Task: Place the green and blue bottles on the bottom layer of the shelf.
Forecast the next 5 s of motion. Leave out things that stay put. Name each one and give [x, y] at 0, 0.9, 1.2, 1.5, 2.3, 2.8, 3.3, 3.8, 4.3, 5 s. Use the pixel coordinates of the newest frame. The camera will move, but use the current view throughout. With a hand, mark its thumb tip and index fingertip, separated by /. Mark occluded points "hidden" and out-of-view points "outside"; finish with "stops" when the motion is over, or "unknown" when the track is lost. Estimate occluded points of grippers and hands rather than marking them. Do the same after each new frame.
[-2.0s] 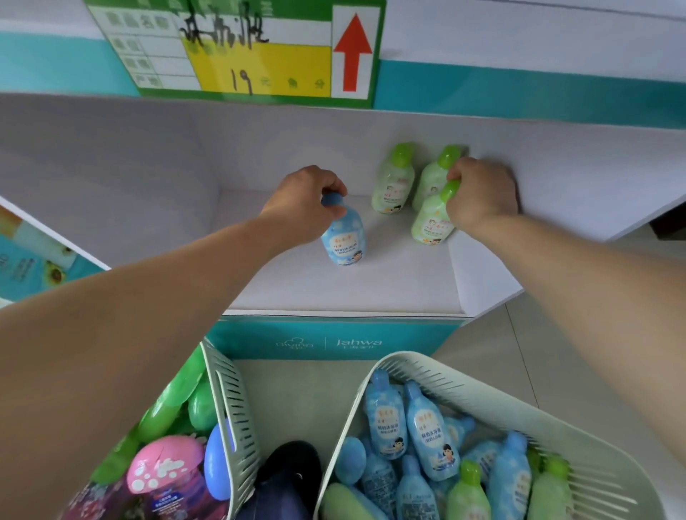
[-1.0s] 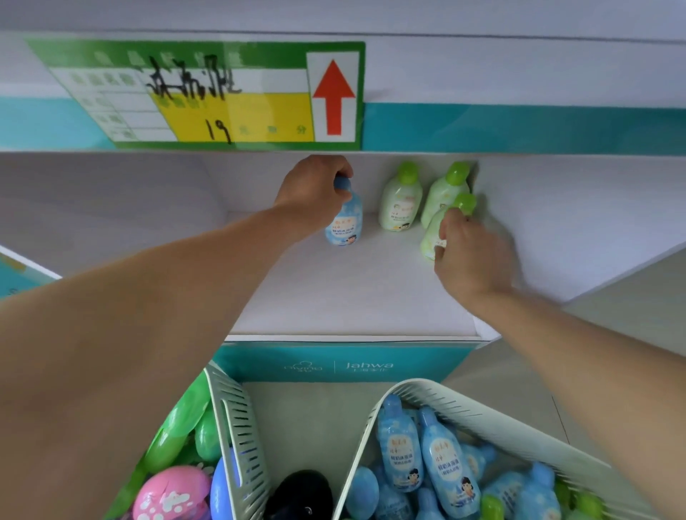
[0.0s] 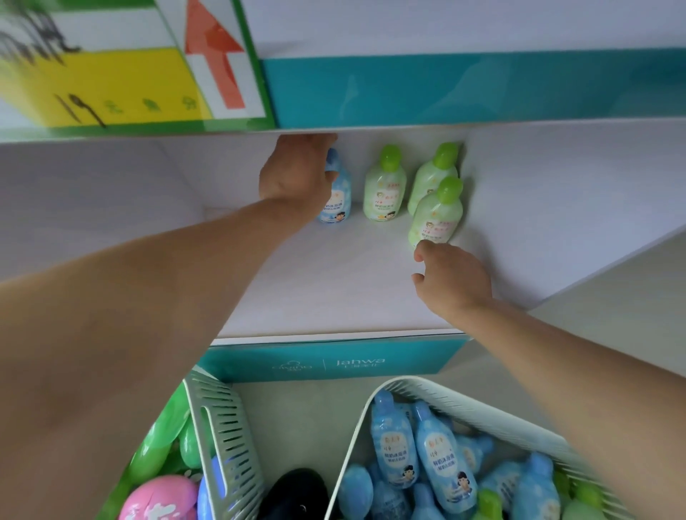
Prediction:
blue bottle: [393, 441] [393, 441] [401, 449] [400, 452] [378, 383] [271, 283] [257, 268] [249, 264] [247, 260] [237, 197]
blue bottle: [443, 459] [443, 459] [442, 467] [458, 495] [443, 451] [330, 285] [288, 209] [281, 195] stops
left hand: [329, 166]/[328, 138] [382, 456]/[394, 401] [389, 435]/[390, 395] [383, 436]/[396, 392] [376, 387]/[374, 350] [251, 267]/[253, 239] [237, 251]/[237, 226] [230, 246]/[231, 225] [229, 241]/[230, 219] [218, 174]/[225, 167]
right hand: [419, 265]/[421, 250] [450, 474]/[451, 437] [419, 432]/[429, 408] [425, 442]/[439, 444] [443, 407]/[439, 383] [334, 261]/[331, 235] [278, 180]/[274, 163] [268, 164]/[268, 149] [269, 174]/[269, 139] [304, 268]/[306, 245]

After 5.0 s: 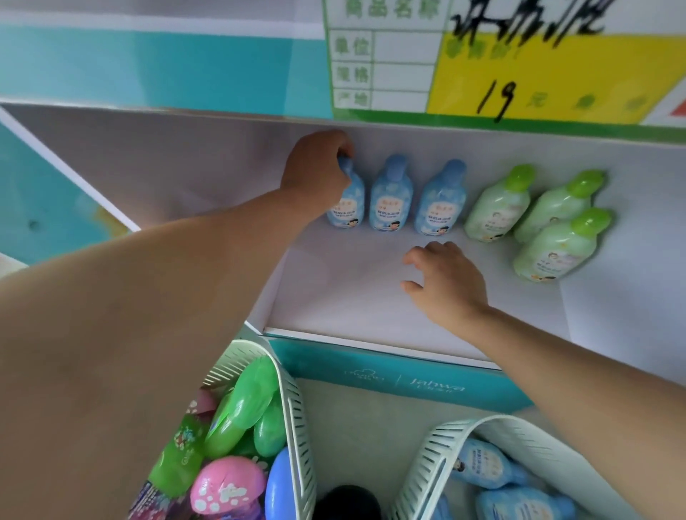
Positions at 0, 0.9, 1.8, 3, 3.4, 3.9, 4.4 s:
blue bottle: outside outside outside [509, 452] [367, 332] [311, 224] [316, 207]
blue bottle: outside outside outside outside [536, 416] [448, 318] [434, 287]
left hand: [339, 171]/[345, 165] [369, 216]/[371, 187] outside/[441, 507] [497, 405]/[510, 381] [372, 300]/[367, 283] [307, 193]/[299, 183] [312, 161]/[298, 161]
right hand: [403, 278]/[406, 255] [447, 317]/[448, 293] outside [615, 519]/[597, 470] [537, 375]/[526, 322] [466, 304]/[448, 274] [455, 278]/[431, 253]

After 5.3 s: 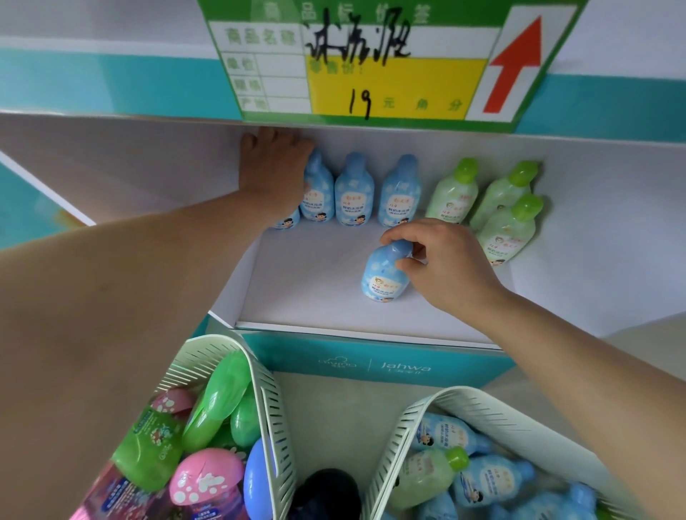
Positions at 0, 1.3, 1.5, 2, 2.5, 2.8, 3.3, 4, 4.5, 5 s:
blue bottle: [284, 210] [279, 205] [280, 203] [285, 197] [279, 185] stops
blue bottle: [387, 271] [381, 266] [380, 266] [381, 265] [398, 248] [398, 227] [400, 221] [433, 240] stops
green bottle: [427, 477] [427, 477] [427, 477] [427, 477] [427, 477] [427, 477] [427, 477] [427, 477] [427, 477] [420, 502]
left hand: [300, 174]/[300, 151] [278, 170]/[279, 161] [268, 170]/[273, 166] [272, 160]/[275, 155] [294, 215]/[300, 185] [312, 267]/[317, 242] [323, 286]/[329, 261] [401, 348]/[405, 332] [457, 474]/[470, 460] [454, 473]/[452, 458]
right hand: [405, 260]/[382, 239] [398, 250]/[376, 229] [397, 251]/[374, 230] [400, 248]/[376, 227] [415, 232]/[400, 211] [415, 207]/[401, 188] [416, 198]/[400, 179] [461, 363]/[455, 350] outside/[506, 507] outside

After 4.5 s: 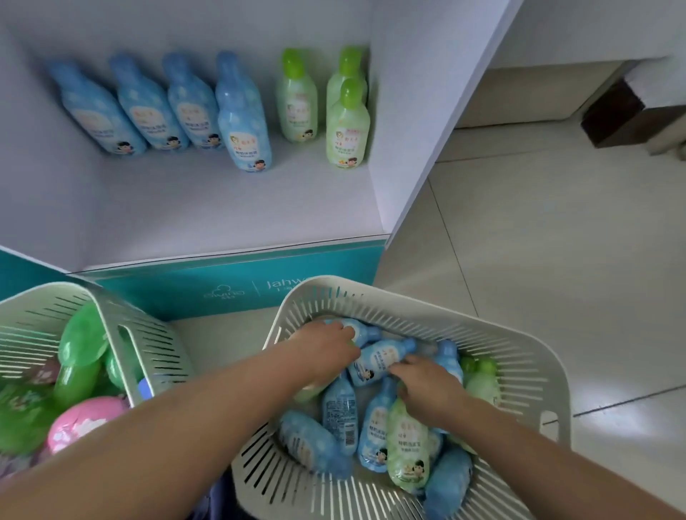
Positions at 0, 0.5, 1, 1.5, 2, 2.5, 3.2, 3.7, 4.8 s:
green bottle: [313, 388] [311, 390] [332, 299] [293, 159] [295, 135] [302, 129] [302, 119] stops
green bottle: [408, 445] [403, 440] [375, 340] [333, 191] [334, 173] [336, 169] [346, 158] [348, 158] [358, 145]
blue bottle: [313, 444] [313, 444] [313, 444] [313, 444] [313, 444] [313, 444] [313, 444] [313, 444] [331, 454]
blue bottle: [447, 369] [447, 369] [447, 369] [447, 369] [447, 369] [447, 369] [447, 369] [447, 369] [442, 399]
left hand: [337, 357]/[352, 345] [338, 358]/[341, 349] [347, 284]/[336, 256] [307, 129]/[291, 115] [310, 103]/[291, 88] [320, 98]/[293, 81] [295, 124]/[285, 85] [286, 143]/[281, 117] [325, 472]/[344, 454]
right hand: [400, 389]/[391, 375] [388, 405]/[389, 386] [366, 324]/[359, 296] [333, 174]/[335, 134] [341, 152]/[343, 130] [340, 144]/[343, 123] [360, 116]/[356, 103] [365, 113]/[355, 93] [433, 355]/[438, 341]

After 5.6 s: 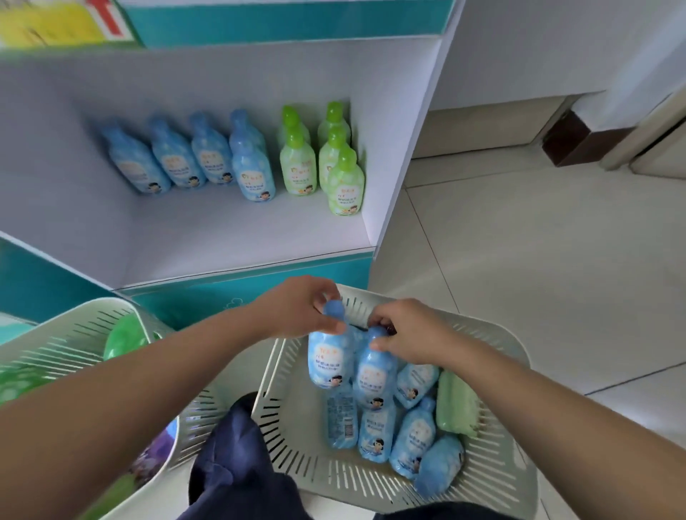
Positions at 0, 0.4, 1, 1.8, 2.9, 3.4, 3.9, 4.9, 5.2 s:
blue bottle: [330, 348] [240, 254] [193, 203] [162, 207] [174, 184] stops
blue bottle: [375, 370] [308, 272] [234, 210] [209, 176] stops
blue bottle: [375, 360] [375, 360] [375, 360] [375, 360] [375, 360] [375, 360] [375, 360] [353, 391] [347, 395]
blue bottle: [416, 381] [416, 381] [416, 381] [416, 381] [416, 381] [416, 381] [416, 381] [402, 384] [396, 379]
left hand: [346, 327]/[340, 304] [248, 239]/[234, 223] [193, 186]/[177, 172] [158, 188]/[141, 175] [167, 163]/[153, 149] [230, 184]/[219, 167] [370, 323]/[373, 317] [390, 386]/[376, 360] [384, 388]/[377, 356]
right hand: [371, 341]/[366, 328] [308, 247]/[301, 230] [229, 188]/[223, 174] [196, 145]/[190, 131] [250, 236]/[248, 227] [324, 262]/[330, 269] [410, 359]/[415, 359] [397, 388]/[400, 365] [393, 363]/[397, 351]

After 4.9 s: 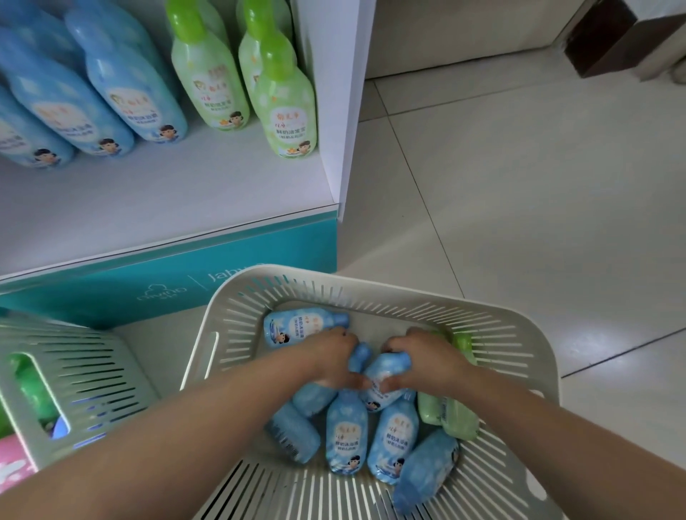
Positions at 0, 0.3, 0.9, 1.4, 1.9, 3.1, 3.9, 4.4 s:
blue bottle: [325, 386] [318, 390] [316, 386] [224, 366] outside outside outside outside
blue bottle: [384, 380] [375, 375] [369, 377] [323, 361] [25, 267] [13, 195] [39, 185] [99, 138]
left hand: [368, 381]/[353, 344] [362, 382]/[353, 338] [340, 359]/[348, 339] [265, 316]/[277, 281] outside outside outside outside
right hand: [377, 385]/[382, 351] [372, 354]/[377, 336] [361, 355]/[366, 338] [326, 344]/[329, 308] [52, 231]/[41, 172] [32, 176]/[15, 133] [56, 169]/[41, 126] [108, 117]/[98, 82]

